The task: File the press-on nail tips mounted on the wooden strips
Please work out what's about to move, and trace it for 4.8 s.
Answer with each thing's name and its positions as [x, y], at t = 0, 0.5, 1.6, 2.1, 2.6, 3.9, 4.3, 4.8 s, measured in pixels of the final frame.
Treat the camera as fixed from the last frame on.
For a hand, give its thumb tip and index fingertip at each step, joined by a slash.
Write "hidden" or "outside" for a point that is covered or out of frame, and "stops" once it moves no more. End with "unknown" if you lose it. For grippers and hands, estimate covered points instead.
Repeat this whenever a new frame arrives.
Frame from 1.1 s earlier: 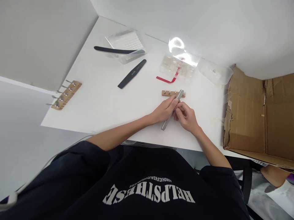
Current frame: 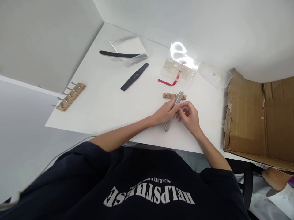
gray nail file: [174, 112] [173, 112] [172, 113] [173, 113] [173, 112] [148, 92] stops
clear press-on nail tip: hidden hidden [179, 107] [179, 107] [179, 106] [187, 99] stops
left hand: [181, 103]/[178, 108] [181, 102]/[181, 107] [181, 101]/[181, 109] [180, 100]/[180, 109] [180, 100]/[180, 109] [155, 85]/[149, 82] [181, 95]/[177, 93] [188, 101]/[185, 98]
right hand: [178, 107]/[180, 110] [179, 106]/[180, 111] [177, 111]/[176, 117] [177, 111]/[175, 117] [176, 111]/[175, 117] [193, 96]/[191, 95] [193, 98]/[191, 94] [189, 101]/[185, 95]

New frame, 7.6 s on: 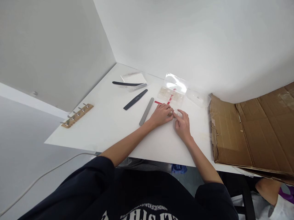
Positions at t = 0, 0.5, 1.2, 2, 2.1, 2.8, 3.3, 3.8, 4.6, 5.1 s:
clear press-on nail tip: hidden hidden hidden hidden hidden hidden [170, 85] [176, 80] [180, 85] [181, 85]
left hand: [171, 115]/[172, 114] [164, 98]/[165, 99] [164, 95]/[163, 98] [162, 95]/[161, 96] [162, 95]/[161, 97] [161, 96]/[161, 97] [169, 82]/[167, 86] [176, 81]/[171, 85] [183, 82]/[172, 91] [183, 84]/[173, 91]
right hand: [180, 121]/[172, 113] [182, 118]/[177, 111] [182, 118]/[178, 111] stops

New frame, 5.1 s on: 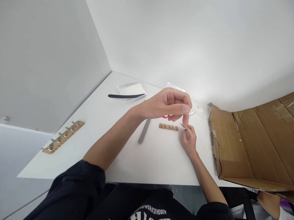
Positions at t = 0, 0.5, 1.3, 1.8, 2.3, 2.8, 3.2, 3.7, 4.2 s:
clear press-on nail tip: [193, 112] [193, 112] [194, 114] [195, 118] [196, 127] [196, 128] [195, 122] [199, 118] [203, 110]
clear press-on nail tip: hidden hidden hidden hidden hidden hidden hidden [197, 122] [207, 121]
left hand: [197, 114]/[183, 116] [198, 113]/[182, 116] [197, 114]/[184, 118] [200, 118]/[184, 122] [197, 131]/[187, 133] [197, 130]/[188, 132] [196, 126]/[188, 128] [206, 118]/[190, 124] [209, 107]/[195, 115]
right hand: [185, 130]/[182, 124] [184, 131]/[182, 124] [184, 131]/[181, 124] [184, 131]/[181, 124] [184, 131]/[182, 124] [184, 131]/[180, 125] [202, 126]/[203, 117] [201, 120]/[201, 123] [213, 120]/[208, 124]

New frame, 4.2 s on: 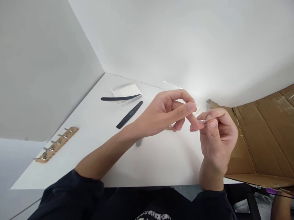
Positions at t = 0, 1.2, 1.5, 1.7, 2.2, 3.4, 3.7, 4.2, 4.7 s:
clear press-on nail tip: [198, 110] [198, 107] [197, 107] [191, 101] [192, 98] [193, 103] [181, 112] [185, 120] [184, 119]
clear press-on nail tip: [204, 122] [209, 115] [205, 120] [192, 115] [180, 126] [181, 125] [184, 122] stops
left hand: [204, 107]/[191, 116] [202, 107]/[193, 116] [200, 106]/[193, 114] [196, 98]/[187, 108] [186, 97]/[186, 105] [190, 101]/[188, 108] [179, 114]/[178, 116] [185, 120]/[184, 122] [184, 120]/[182, 121]
right hand: [210, 120]/[205, 124] [216, 115]/[210, 118] [213, 113]/[212, 116] [194, 113]/[194, 112] [180, 125]/[180, 124] [182, 123]/[182, 123] [185, 121]/[185, 120] stops

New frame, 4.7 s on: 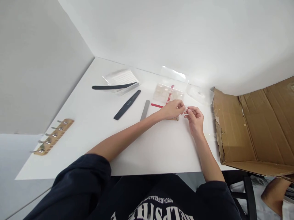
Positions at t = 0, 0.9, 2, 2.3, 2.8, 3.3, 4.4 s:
left hand: [185, 110]/[183, 111] [162, 98]/[164, 98] [172, 102]/[174, 103] [172, 103]/[174, 104] [160, 92]/[164, 93] [164, 93]/[167, 92] [167, 94]/[169, 97]

